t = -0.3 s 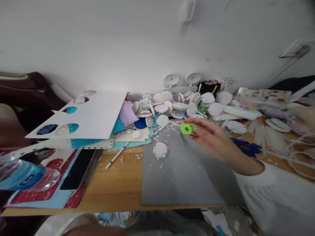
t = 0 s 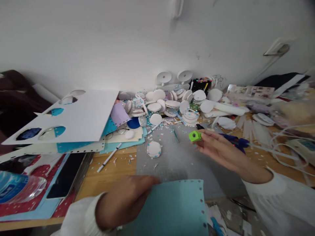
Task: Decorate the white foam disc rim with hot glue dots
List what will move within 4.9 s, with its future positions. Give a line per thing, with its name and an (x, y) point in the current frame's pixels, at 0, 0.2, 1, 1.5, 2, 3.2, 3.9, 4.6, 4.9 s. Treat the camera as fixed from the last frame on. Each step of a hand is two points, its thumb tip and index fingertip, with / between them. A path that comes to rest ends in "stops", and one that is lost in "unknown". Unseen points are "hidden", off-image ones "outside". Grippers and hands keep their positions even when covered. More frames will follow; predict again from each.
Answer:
light blue paper sheet with punched edges: (170, 211) (169, 199) (172, 183) (170, 184) (170, 184) (170, 184) (170, 184) (163, 180) (166, 181)
small green craft punch: (195, 136) (176, 142) (166, 146) (165, 149) (171, 141) (169, 155) (172, 145) (174, 143) (167, 153)
left hand: (149, 191)/(165, 187) (152, 173)/(163, 170) (163, 155)/(163, 155) (161, 154)/(160, 155) (115, 146)/(112, 144) (170, 163)/(170, 147) (130, 151)/(131, 145) (141, 163)/(142, 153) (161, 166)/(159, 148)
right hand: (201, 135)/(197, 133) (182, 139)/(179, 139) (171, 143)/(167, 144) (171, 147)/(167, 145) (176, 138)/(172, 140) (177, 157)/(164, 150) (178, 146)/(168, 142) (176, 142)/(170, 141) (169, 154)/(160, 149)

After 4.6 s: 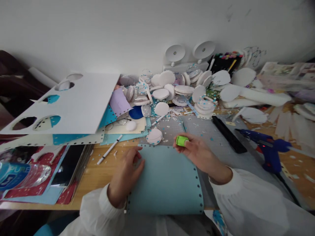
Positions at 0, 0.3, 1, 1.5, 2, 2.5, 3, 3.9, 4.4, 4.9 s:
light blue paper sheet with punched edges: (165, 182) (168, 187) (166, 183) (169, 190) (168, 185) (168, 187) (168, 188) (168, 188) (172, 198) (172, 199)
small green craft punch: (182, 141) (172, 153) (179, 148) (175, 152) (176, 140) (172, 154) (171, 159) (171, 158) (171, 161) (170, 162)
left hand: (142, 159)/(143, 149) (164, 167)/(163, 147) (150, 162)/(143, 149) (156, 156)/(157, 156) (156, 153)/(162, 150) (158, 161)/(163, 157) (158, 161)/(164, 158) (159, 160)/(163, 152) (174, 176)/(164, 157) (178, 174)/(167, 159)
right hand: (185, 142)/(176, 138) (175, 156)/(163, 147) (183, 143)/(173, 154) (177, 145)/(173, 159) (175, 148)/(174, 141) (171, 163)/(168, 153) (169, 171)/(167, 160) (168, 166)/(170, 160) (168, 168)/(166, 161) (171, 167)/(168, 161)

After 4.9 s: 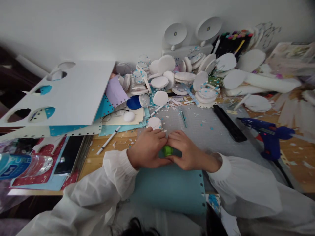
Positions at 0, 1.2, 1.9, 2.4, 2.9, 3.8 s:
light blue paper sheet with punched edges: (169, 185) (166, 181) (166, 179) (164, 172) (164, 172) (141, 198)
small green craft punch: (168, 151) (169, 150) (169, 144) (171, 132) (174, 131) (201, 119)
left hand: (175, 162)/(164, 148) (161, 156)/(155, 151) (172, 157)/(164, 145) unknown
right hand: (168, 156)/(166, 150) (167, 156)/(166, 149) (167, 151)/(168, 145) (170, 133)/(174, 140) (173, 131)/(175, 138) (201, 116)/(191, 123)

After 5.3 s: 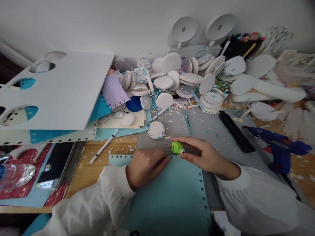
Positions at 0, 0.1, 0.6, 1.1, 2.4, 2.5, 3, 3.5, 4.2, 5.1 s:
light blue paper sheet with punched edges: (165, 195) (165, 196) (163, 197) (163, 198) (162, 198) (162, 197) (163, 197) (162, 202) (161, 206) (151, 200)
small green craft punch: (177, 147) (177, 148) (176, 150) (175, 152) (176, 152) stops
left hand: (167, 160)/(164, 162) (167, 159)/(164, 161) (166, 157)/(162, 160) (166, 158)/(161, 161) (166, 158)/(162, 161) (166, 158)/(162, 162) (166, 158)/(162, 162) (180, 174)/(169, 152) (183, 172)/(171, 156) (156, 160)/(152, 162)
right hand: (180, 156)/(171, 140) (180, 156)/(170, 139) (177, 160)/(170, 143) (175, 162)/(168, 146) (174, 164)/(170, 148) (174, 165)/(170, 149) (174, 163)/(171, 151) (173, 163)/(172, 154) (173, 164)/(172, 154) (173, 165)/(170, 150)

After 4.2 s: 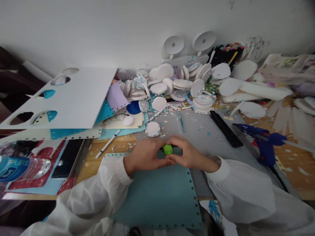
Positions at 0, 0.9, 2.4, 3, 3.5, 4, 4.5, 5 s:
light blue paper sheet with punched edges: (155, 193) (146, 188) (149, 191) (146, 190) (146, 191) (149, 190) (146, 191) (145, 191)
left hand: (174, 163)/(165, 151) (152, 155)/(148, 156) (173, 165)/(164, 153) (159, 158)/(155, 155) (171, 170)/(163, 151) (175, 165)/(165, 153) (164, 156)/(160, 155) (164, 156)/(159, 156)

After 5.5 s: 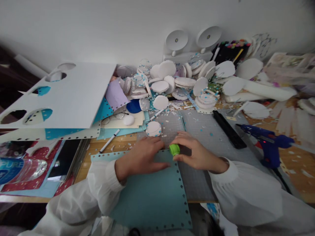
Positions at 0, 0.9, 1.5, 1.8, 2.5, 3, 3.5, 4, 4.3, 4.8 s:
light blue paper sheet with punched edges: (147, 193) (150, 191) (150, 192) (150, 188) (148, 189) (149, 187) (149, 187) (144, 194) (143, 193) (140, 195)
small green craft punch: (174, 149) (173, 150) (176, 136) (173, 134) (181, 128) (178, 133) (179, 129) (185, 124) (180, 126) (180, 126)
left hand: (171, 164)/(164, 154) (176, 167)/(170, 153) (169, 159)/(175, 143) (166, 157)/(173, 138) (164, 157)/(171, 152) (165, 161)/(171, 148) (163, 156)/(171, 146) (155, 154)/(158, 144) (148, 154)/(152, 144) (146, 158)/(152, 150)
right hand: (172, 158)/(171, 149) (171, 157)/(169, 147) (176, 137)/(173, 132) (175, 136)/(169, 132) (180, 133)/(180, 128) (180, 134)/(174, 131) (176, 135)/(176, 126) (181, 127)/(182, 121) (193, 128)/(197, 119) (178, 185)/(176, 174)

